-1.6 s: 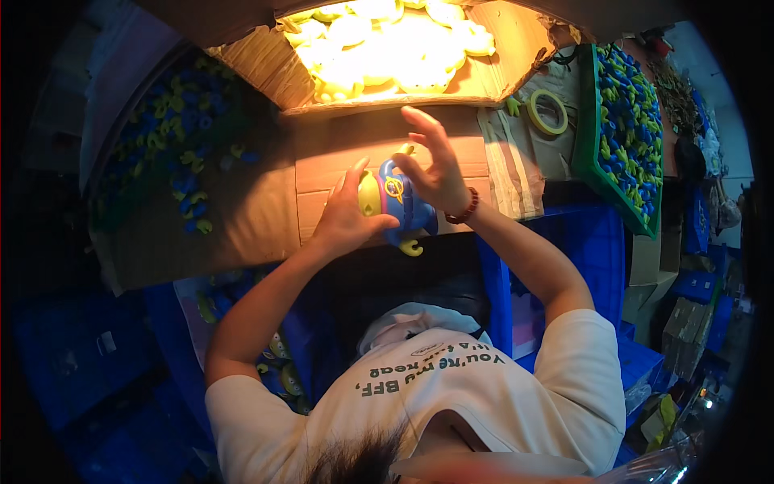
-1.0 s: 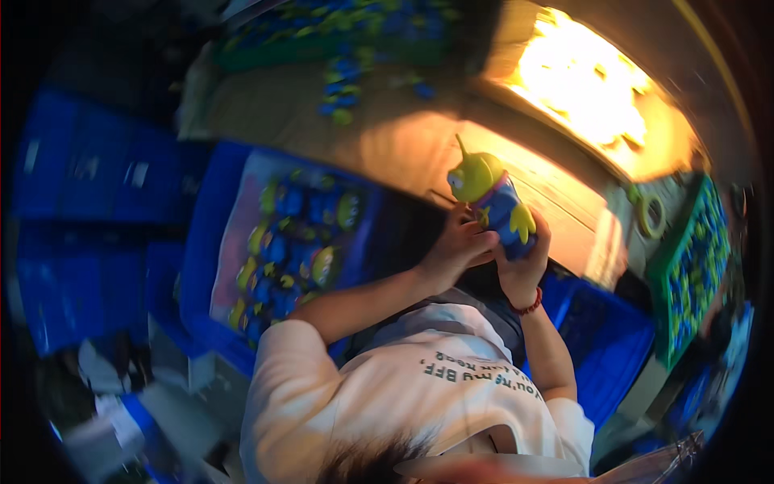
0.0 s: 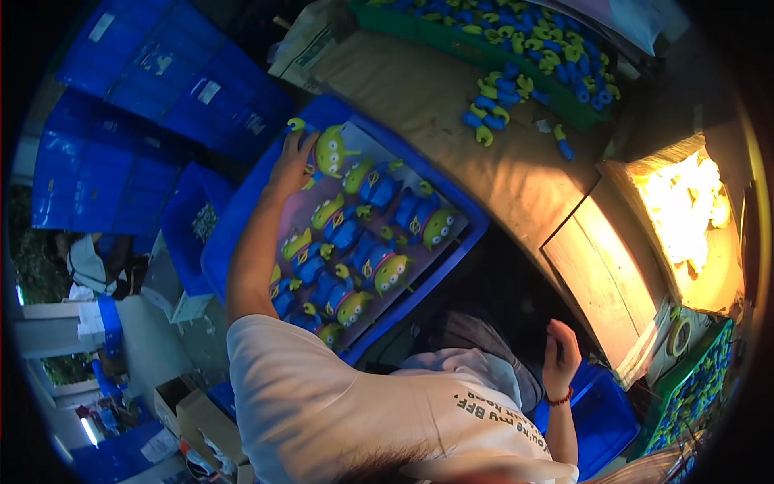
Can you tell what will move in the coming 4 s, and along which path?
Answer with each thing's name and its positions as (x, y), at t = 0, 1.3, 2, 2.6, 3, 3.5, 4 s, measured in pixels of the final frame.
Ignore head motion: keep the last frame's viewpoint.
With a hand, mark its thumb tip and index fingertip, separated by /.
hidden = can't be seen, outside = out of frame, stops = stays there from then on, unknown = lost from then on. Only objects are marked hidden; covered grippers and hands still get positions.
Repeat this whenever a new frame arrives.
blue toy body shell with wiring: hidden hidden hidden (524, 400) (531, 422) (635, 349) (618, 303)
left hand: (311, 176)/(315, 136) (366, 147)/(367, 126) (586, 330)/(619, 328) (573, 319)/(608, 320) (577, 344)/(608, 340) (615, 348)/(631, 329) (607, 291)/(638, 257)
right hand: (551, 342)/(553, 328) (554, 374)/(558, 367) (521, 419)/(522, 418) (521, 390)/(514, 398) (538, 431)/(537, 424) (638, 359)/(638, 342) (592, 357)/(608, 346)

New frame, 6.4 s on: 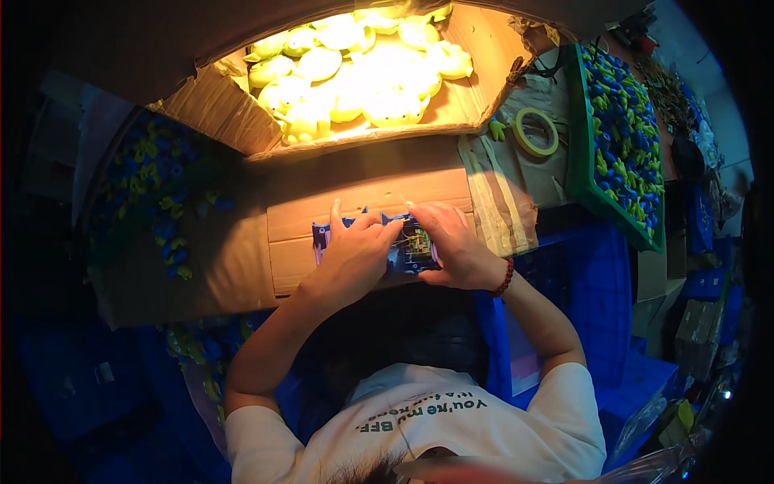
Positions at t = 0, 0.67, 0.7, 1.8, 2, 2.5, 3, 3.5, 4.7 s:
blue toy arm with curved green hand: (214, 204) (214, 204) (214, 204) (214, 204) (214, 204) (214, 204) (214, 204) hidden (341, 289)
blue toy arm with open green hand: (496, 127) (496, 127) (496, 127) (496, 127) (496, 127) (496, 127) (496, 127) (496, 127) (468, 157)
left hand: (380, 253)/(396, 227) (391, 242)/(389, 244) (390, 243)/(388, 244) (393, 241)/(389, 243) (395, 242)/(391, 238) (395, 243)/(393, 241) (337, 257)/(332, 218) (220, 211)/(221, 195) (348, 285)/(363, 280)
right hand: (422, 274)/(408, 207) (425, 250)/(421, 223) (421, 251)/(418, 231) (411, 247)/(406, 241) (412, 239)/(408, 232) (412, 250)/(410, 244) (433, 257)/(427, 207) (485, 215)/(482, 192) (471, 172)/(452, 142)

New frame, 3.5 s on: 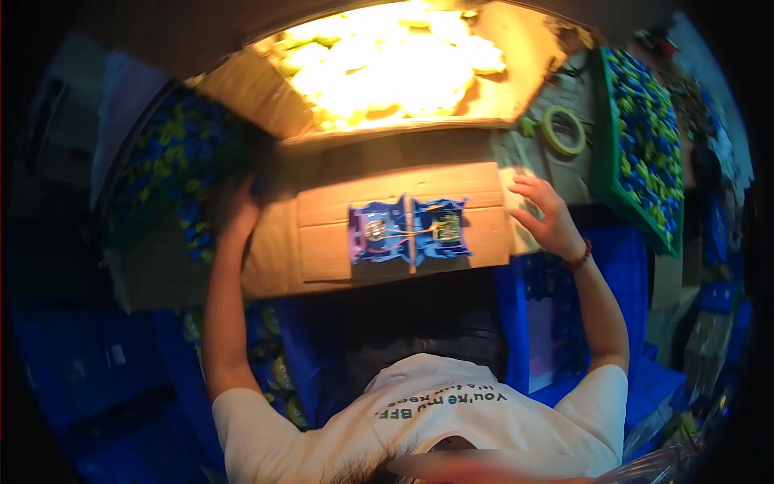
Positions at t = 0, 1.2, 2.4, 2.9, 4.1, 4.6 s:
blue toy body shell with wiring: (409, 231) (409, 231) (409, 231) (399, 230) (424, 221) (424, 221)
blue toy arm with curved green hand: hidden (377, 275) (366, 268) (384, 260) stops
blue toy arm with open green hand: (526, 126) (504, 153) hidden (390, 178) stops
left hand: (249, 194)/(250, 178) (379, 273)/(393, 269) (359, 249)/(387, 264) (344, 248)/(347, 239) (342, 217)/(344, 205) (339, 202)/(333, 179)
right hand: (516, 211)/(514, 188) (504, 169)/(488, 137) (393, 193)/(358, 175) (431, 263)/(396, 205) (445, 22)/(445, 26) (428, 38)/(423, 33)

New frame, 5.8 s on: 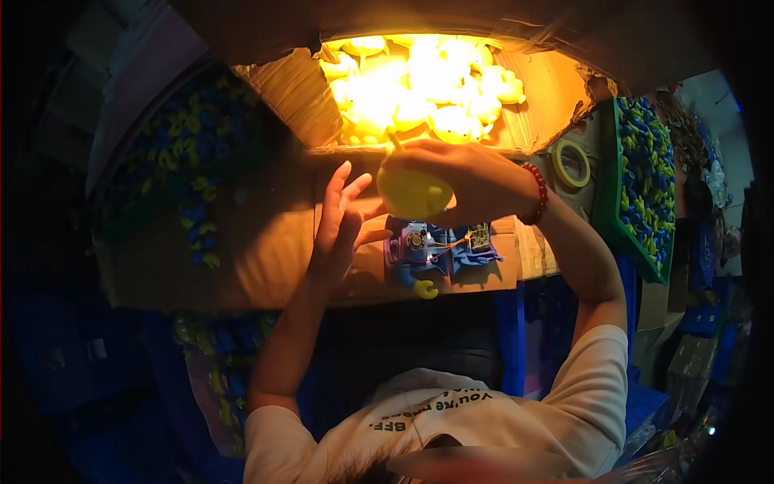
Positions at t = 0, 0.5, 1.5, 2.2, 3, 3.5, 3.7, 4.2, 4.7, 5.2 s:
blue toy body shell with wiring: (440, 246) (440, 246) (435, 246) (435, 249) (447, 246) (452, 243) (455, 244) (451, 244) (424, 244) (421, 242)
green three-eyed alien head: (414, 185) (422, 258) (372, 236) (378, 234) (377, 237) (377, 237) (377, 237) (377, 237) (386, 241) (387, 240)
left hand: (358, 211)/(358, 173) (388, 262)/(377, 224) (389, 249)/(362, 214) (391, 243)/(375, 209) (413, 242)/(402, 188) (434, 256)/(438, 241) (432, 251)/(435, 245) (433, 247)/(430, 235) (388, 240)/(379, 211) (398, 240)/(387, 209)
right hand: (420, 210)/(385, 160) (420, 253)/(400, 219) (445, 281)/(425, 223) (446, 282)/(425, 226) (482, 288)/(480, 210) (476, 275)/(496, 209) (479, 275)/(499, 204) (442, 288)/(459, 205) (430, 280)/(418, 217) (431, 276)/(403, 220)

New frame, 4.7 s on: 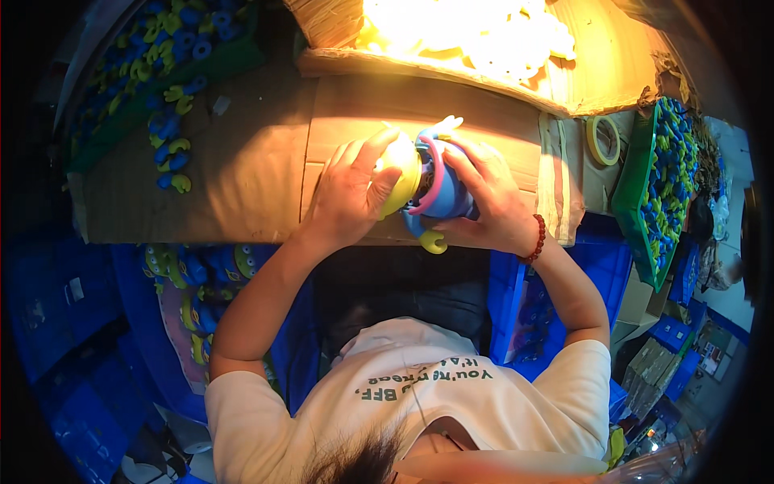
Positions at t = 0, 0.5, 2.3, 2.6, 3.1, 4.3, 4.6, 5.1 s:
blue toy body shell with wiring: (441, 184) (437, 181) (448, 207) (450, 220) (439, 214) (441, 232) (333, 239) (165, 312)
blue toy arm with curved green hand: (426, 235) (427, 231) (435, 253) (437, 274) (438, 253) hidden hidden (137, 310)
blue toy arm with open green hand: (440, 129) (440, 127) (454, 156) (456, 163) hidden (447, 196) (339, 229) (169, 302)
green three-eyed alien head: (394, 173) (396, 172) (386, 190) (393, 205) (387, 207) (369, 225) (278, 196) (150, 312)
left hand: (400, 173)/(392, 135) (412, 174)/(402, 134) (408, 235)/(417, 162) (414, 245)/(420, 173) (425, 214)/(423, 166) (399, 264)/(392, 201) (338, 277)/(316, 211) (173, 308)/(163, 319)
right hand: (439, 227)/(442, 151) (442, 224)/(423, 150) (464, 236)/(477, 158) (465, 234)/(493, 172) (403, 174)/(410, 131) (449, 261)/(466, 171) (345, 274)/(355, 239) (342, 292)/(320, 274)

